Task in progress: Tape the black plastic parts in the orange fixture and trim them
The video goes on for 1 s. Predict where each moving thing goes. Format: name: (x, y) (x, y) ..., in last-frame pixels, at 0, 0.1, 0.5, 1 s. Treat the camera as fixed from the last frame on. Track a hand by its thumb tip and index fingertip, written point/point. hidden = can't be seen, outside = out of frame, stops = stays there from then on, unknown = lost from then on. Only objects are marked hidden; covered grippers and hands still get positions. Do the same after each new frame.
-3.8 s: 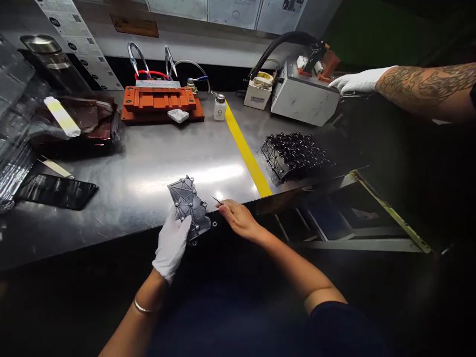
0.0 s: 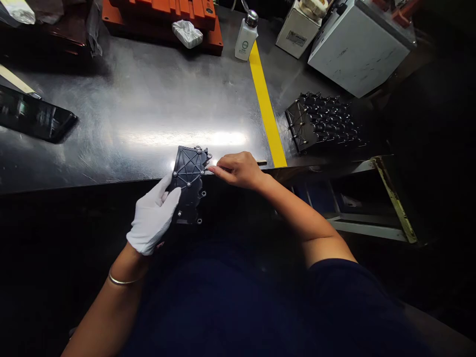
thin trimming knife: (237, 166) (236, 166) (237, 181) (237, 184)
right hand: (209, 167)/(222, 175) (210, 169)/(222, 176) (214, 173)/(221, 183) (217, 175)/(221, 186)

